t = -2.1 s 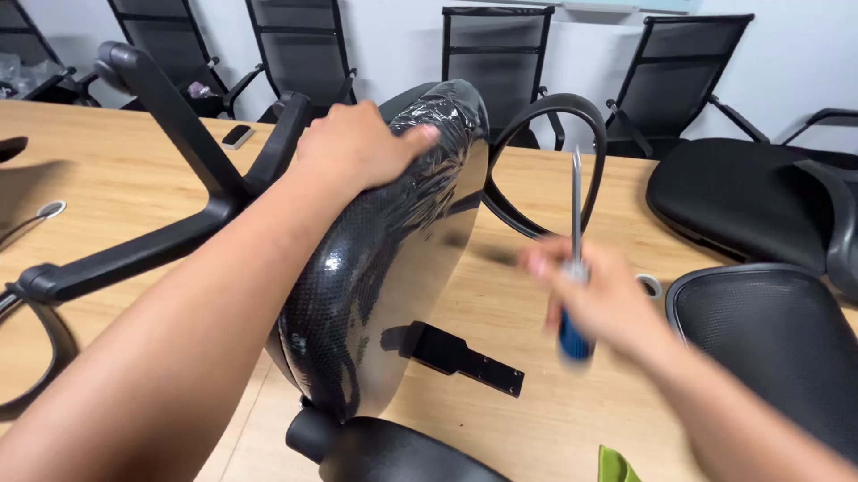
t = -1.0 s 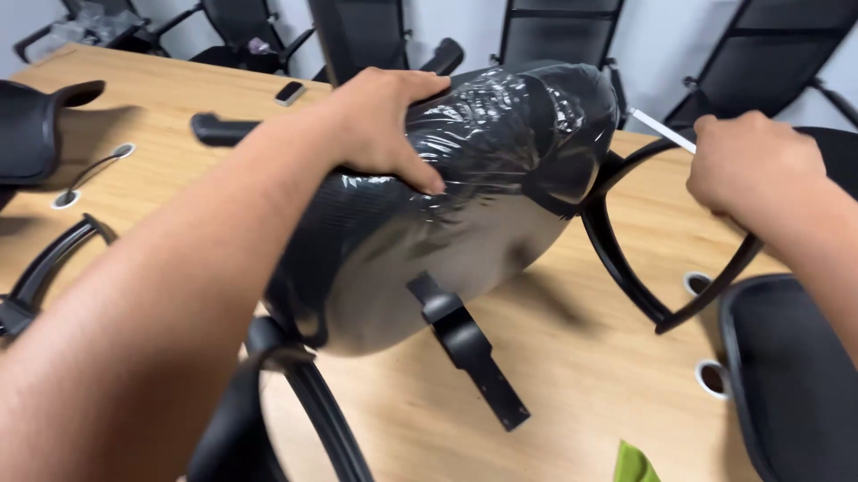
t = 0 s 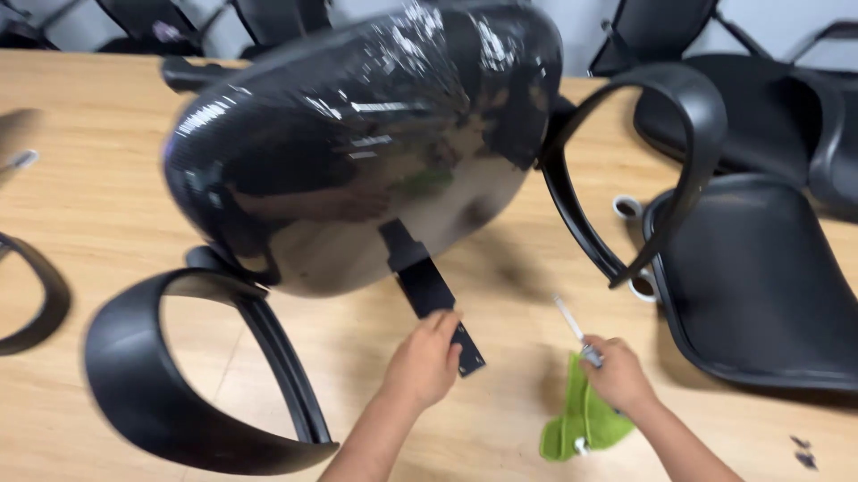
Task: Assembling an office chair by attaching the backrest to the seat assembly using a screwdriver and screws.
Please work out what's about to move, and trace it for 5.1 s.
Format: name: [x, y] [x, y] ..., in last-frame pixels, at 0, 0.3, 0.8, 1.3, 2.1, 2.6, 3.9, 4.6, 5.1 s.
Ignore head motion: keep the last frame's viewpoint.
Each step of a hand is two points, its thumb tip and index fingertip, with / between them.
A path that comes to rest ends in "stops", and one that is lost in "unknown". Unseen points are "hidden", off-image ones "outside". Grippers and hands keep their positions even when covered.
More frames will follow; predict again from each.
black office chair seat assembly with armrests and base: [369, 147] [343, 122] [387, 120] [404, 151] stops
blue-handled screwdriver: [590, 353] [634, 363] [702, 407] stops
black mesh chair backrest: [757, 281] [757, 281] [757, 281] [807, 298] outside [618, 366] [532, 382] [517, 378] [535, 374]
left hand: [454, 345]/[455, 311] [479, 358]/[478, 346] [514, 359]/[509, 344] [527, 337]/[520, 321] outside/[816, 302] [538, 386]/[550, 360] [442, 370]/[396, 339] [412, 359]/[377, 335] [426, 328]/[410, 305]
right hand: [582, 360]/[584, 337] [632, 381]/[635, 362] [726, 355]/[716, 361] [852, 346]/outside [815, 467]/[830, 412] [531, 476]/[522, 405] [633, 332]/[609, 312] [613, 316]/[610, 312] [623, 319]/[618, 295]

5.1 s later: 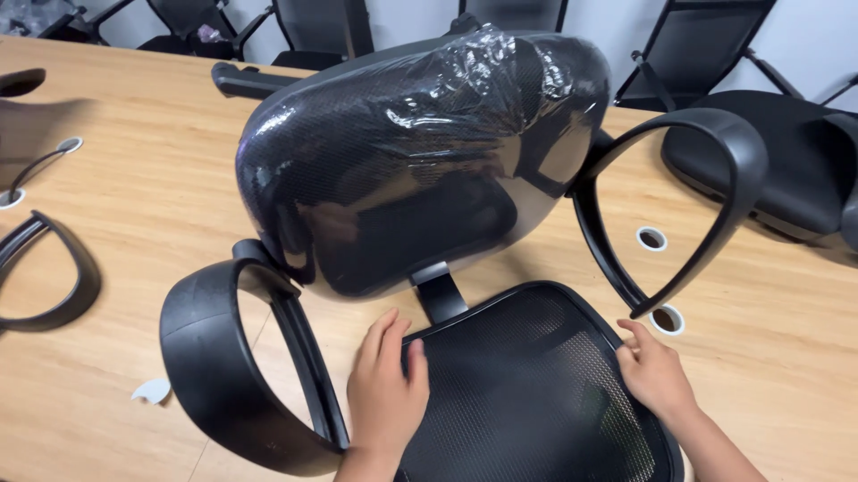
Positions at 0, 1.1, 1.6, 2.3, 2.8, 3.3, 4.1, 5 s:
black office chair seat assembly with armrests and base: [418, 158] [378, 167] [402, 162] [457, 157] [473, 126] [500, 123] [513, 113] [513, 107]
black mesh chair backrest: [530, 399] [451, 464] [451, 464] [500, 422] [464, 400] [403, 416] [513, 368] [560, 344]
left hand: [419, 345]/[405, 321] [228, 348]/[115, 358] [367, 269]/[297, 231] [380, 358]/[322, 346] [357, 346]/[354, 337] [271, 376]/[278, 351] [444, 224]/[434, 167] [506, 230]/[472, 148]
right hand: [623, 348]/[620, 324] [421, 281]/[421, 232] [322, 393]/[352, 325] [471, 291]/[515, 253] [652, 67]/[700, 27] outside outside [572, 126]/[600, 67]

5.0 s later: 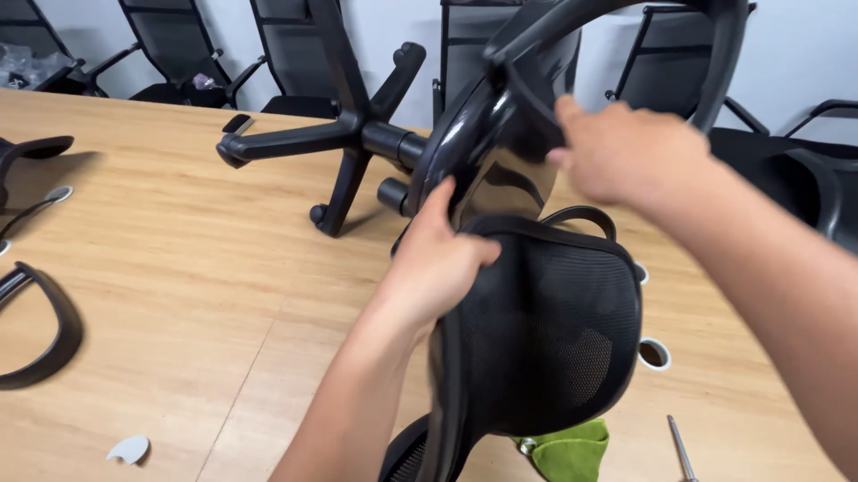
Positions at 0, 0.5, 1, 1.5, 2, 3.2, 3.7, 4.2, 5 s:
black office chair seat assembly with armrests and base: [496, 141] [490, 152] [487, 158] [484, 165] [489, 164] [480, 160] [482, 160] [536, 171] [563, 248]
black mesh chair backrest: [536, 335] [423, 356] [457, 378] [380, 426] [354, 400] [352, 333] stops
left hand: [491, 246]/[461, 175] [286, 345]/[293, 310] [320, 411]/[333, 367] [191, 479]/[199, 432] outside/[199, 444] [411, 259]/[436, 283] [397, 210]/[427, 241] [458, 164]/[467, 171] [604, 186]/[562, 171]
right hand: [546, 157]/[568, 108] [557, 129]/[576, 77] [554, 122]/[571, 69] [554, 123]/[570, 71] [575, 118]/[588, 68] [554, 96]/[579, 80] [610, 55]/[637, 70] [751, 50]/[760, 75] [816, 242]/[817, 280]

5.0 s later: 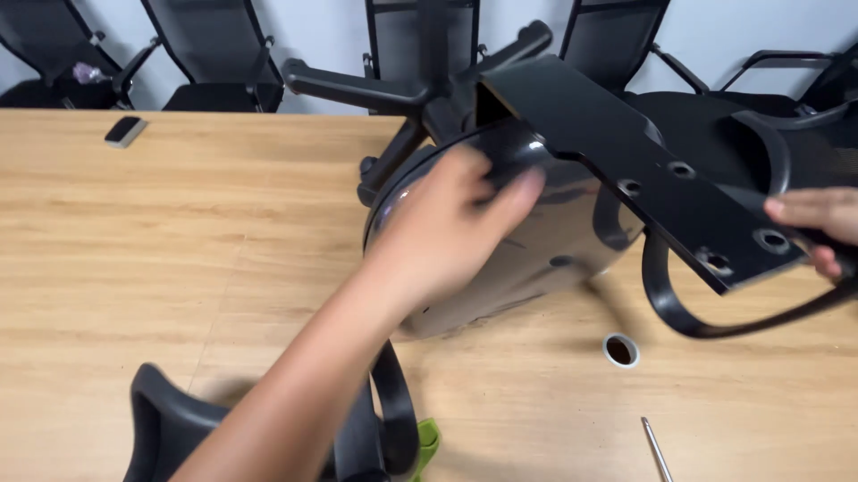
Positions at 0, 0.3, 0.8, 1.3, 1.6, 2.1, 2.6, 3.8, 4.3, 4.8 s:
black office chair seat assembly with armrests and base: [516, 228] [505, 219] [518, 231] [540, 306] [546, 308] [518, 250] [525, 288] [552, 312] stops
black mesh chair backrest: [228, 442] [228, 442] [228, 442] [228, 442] [228, 442] [228, 442] [228, 442] outside outside [446, 409]
left hand: [536, 189]/[490, 166] [398, 372]/[353, 337] [632, 165]/[578, 157] [631, 294]/[634, 283] [615, 302]/[605, 288] [461, 263]/[473, 237] [193, 359]/[228, 296] [344, 477]/[317, 412] [316, 439]/[262, 423] outside/[377, 466]
right hand: [766, 199]/[767, 238] [773, 222]/[760, 246] [712, 268]/[734, 267] [736, 355]/[749, 327] [732, 353]/[744, 326] [734, 337]/[751, 298] [614, 289]/[616, 253] [501, 383]/[498, 361] [553, 376]/[565, 358] [584, 357]/[578, 366]

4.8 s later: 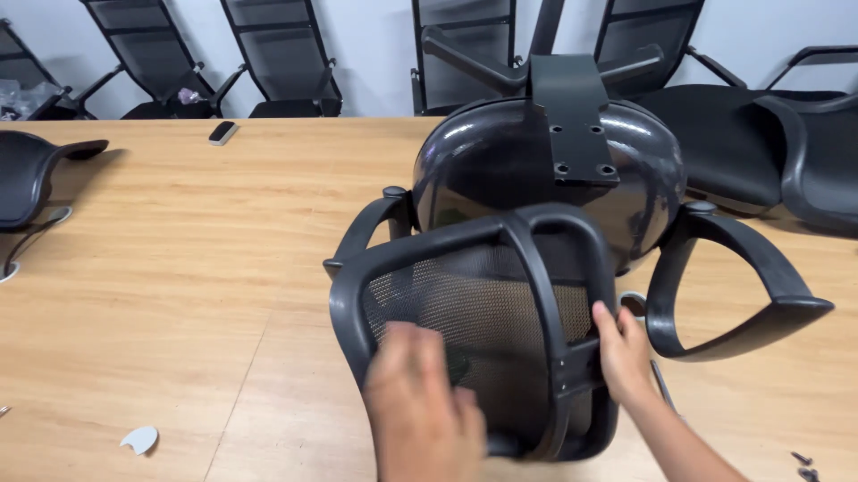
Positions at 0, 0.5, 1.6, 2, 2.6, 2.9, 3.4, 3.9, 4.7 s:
black office chair seat assembly with armrests and base: [550, 181] [550, 181] [550, 181] [533, 139] [531, 146] [533, 149] stops
black mesh chair backrest: [476, 341] [537, 387] [537, 319] [544, 313] [562, 319] [565, 327] [568, 335] [562, 329] [562, 342]
left hand: [456, 390]/[420, 330] [524, 338]/[548, 344] [509, 195]/[546, 213] [557, 191]/[559, 203] [551, 204]/[580, 223] [511, 135]/[486, 163] [563, 171]/[557, 220] [560, 179]/[557, 223] [573, 186]/[560, 228]
right hand: [601, 306]/[597, 320] [579, 247]/[582, 267] [673, 171]/[675, 138] [644, 167]/[660, 170] [579, 193]/[583, 224] [570, 196]/[577, 225] [579, 214]/[581, 242] [578, 216]/[573, 239] [579, 203]/[579, 241]

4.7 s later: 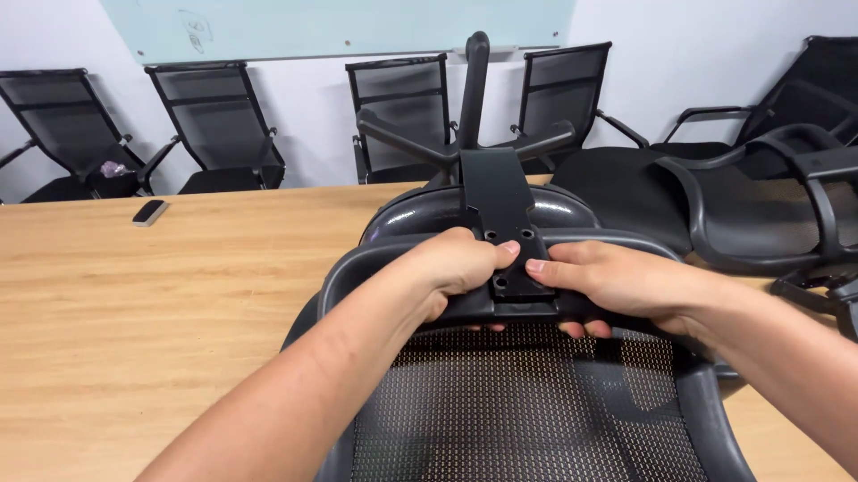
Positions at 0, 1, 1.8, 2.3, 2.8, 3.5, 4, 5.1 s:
black office chair seat assembly with armrests and base: [480, 217] [472, 247] [499, 295] [528, 301] [511, 310] [523, 324] [532, 317] [523, 337]
black mesh chair backrest: [516, 395] [497, 408] outside outside outside outside outside outside
left hand: [515, 242]/[508, 280] [500, 314]/[505, 342] [523, 425]/[501, 412] outside/[520, 463] outside/[547, 469] outside/[567, 477] outside outside
right hand: [521, 259]/[525, 292] [523, 364]/[503, 358] outside/[548, 425] outside outside outside outside outside

